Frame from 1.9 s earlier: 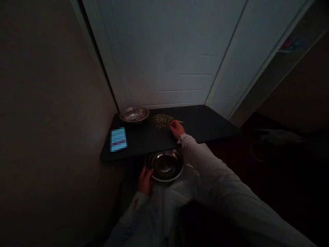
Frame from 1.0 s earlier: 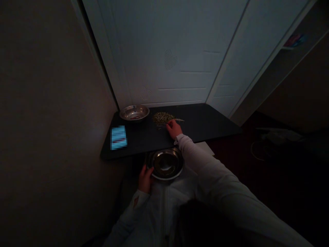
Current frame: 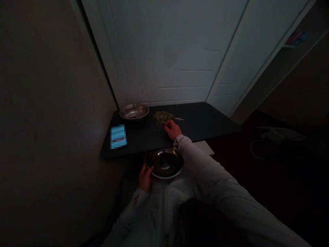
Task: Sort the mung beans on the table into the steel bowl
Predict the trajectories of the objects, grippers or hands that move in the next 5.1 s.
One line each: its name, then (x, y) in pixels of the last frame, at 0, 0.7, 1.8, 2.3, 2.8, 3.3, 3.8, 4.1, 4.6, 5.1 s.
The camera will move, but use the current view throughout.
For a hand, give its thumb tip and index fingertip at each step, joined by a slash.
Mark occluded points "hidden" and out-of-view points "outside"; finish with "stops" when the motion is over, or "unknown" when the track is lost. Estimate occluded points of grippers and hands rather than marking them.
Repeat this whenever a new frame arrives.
translucent plastic scraper: (160, 126) (160, 126) (161, 127) (161, 127) (162, 128) (162, 128) (171, 124) (170, 126) (168, 127) (165, 128)
right hand: (165, 127)/(166, 126) (166, 128)/(166, 127) (167, 128)/(168, 127) (167, 129)/(168, 128) (167, 129)/(167, 129) (168, 128)/(168, 129) (177, 124)/(177, 124) (175, 125)/(175, 125) (174, 127)/(174, 127) (171, 127)/(171, 127)

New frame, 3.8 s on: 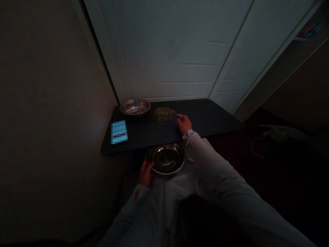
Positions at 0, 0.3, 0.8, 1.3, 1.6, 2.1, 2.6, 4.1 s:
translucent plastic scraper: (172, 120) (171, 121) (170, 122) (167, 124) (165, 124) (163, 126) (169, 126) (173, 131)
right hand: (178, 120)/(179, 120) (177, 121)/(177, 121) (176, 123)/(176, 123) (173, 123)/(173, 123) (170, 124)/(170, 123) (169, 126)/(169, 126) (175, 127)/(175, 126) (180, 131)/(179, 130)

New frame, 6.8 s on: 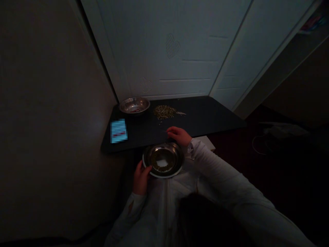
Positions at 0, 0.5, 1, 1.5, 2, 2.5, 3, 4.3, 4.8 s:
translucent plastic scraper: (161, 134) (165, 128) (161, 127) (165, 121) (177, 118) (184, 117) (186, 118) (164, 123) (173, 118)
small batch of mung beans: hidden hidden hidden (163, 118) (163, 118) (163, 118) (163, 118) (162, 126) (163, 128)
right hand: (168, 134)/(166, 133) (173, 128)/(173, 127) (166, 127)/(168, 126) (171, 124)/(171, 124) (183, 120)/(184, 120) (189, 115)/(188, 114) (192, 118)/(192, 116) (172, 128)/(171, 127) (180, 120)/(180, 120)

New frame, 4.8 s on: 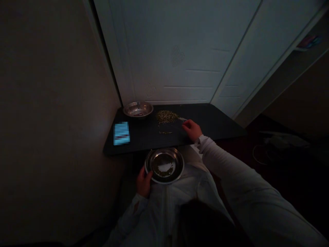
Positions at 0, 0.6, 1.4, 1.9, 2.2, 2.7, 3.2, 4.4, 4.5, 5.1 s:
translucent plastic scraper: (176, 123) (179, 131) (166, 128) (177, 130) (175, 130) (173, 138) (168, 131) (168, 128) (172, 126) (174, 128)
right hand: (183, 126)/(183, 125) (186, 132)/(187, 131) (172, 130)/(171, 129) (183, 128)/(182, 129) (182, 130)/(180, 130) (179, 137)/(177, 137) (174, 130)/(173, 130) (175, 127)/(173, 126) (180, 125)/(178, 124) (181, 127)/(179, 127)

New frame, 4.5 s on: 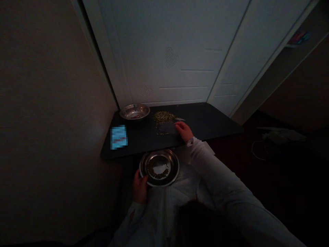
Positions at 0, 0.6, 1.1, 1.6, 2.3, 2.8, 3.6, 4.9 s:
translucent plastic scraper: (169, 128) (170, 129) (170, 130) (171, 131) (175, 137) (165, 135) (177, 131) (173, 135)
left hand: (147, 174)/(142, 167) (149, 172)/(144, 165) (148, 172)/(144, 165) (152, 172)/(149, 162) stops
right hand: (176, 126)/(174, 125) (177, 128)/(175, 127) (177, 129)/(175, 128) (178, 131)/(177, 130) (182, 136)/(181, 136) (171, 136)/(170, 135) (184, 130)/(182, 130) (180, 135)/(178, 134)

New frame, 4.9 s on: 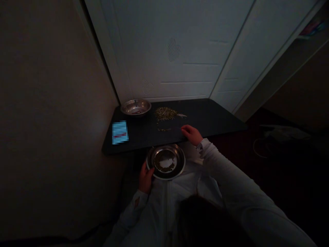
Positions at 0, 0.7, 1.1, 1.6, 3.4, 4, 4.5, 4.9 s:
steel bowl with mung beans: (166, 162) (165, 161) (165, 162) (166, 162) hidden (174, 152) (175, 152) (176, 149)
translucent plastic scraper: (175, 131) (173, 135) (179, 124) (176, 121) (171, 121) (175, 121) (189, 117) (191, 118)
right hand: (182, 131)/(180, 130) (180, 132)/(179, 132) (186, 125)/(187, 125) (183, 122)/(182, 120) (176, 118)/(174, 118) (181, 117)/(179, 117) (197, 115)/(197, 115) (197, 113)/(197, 113)

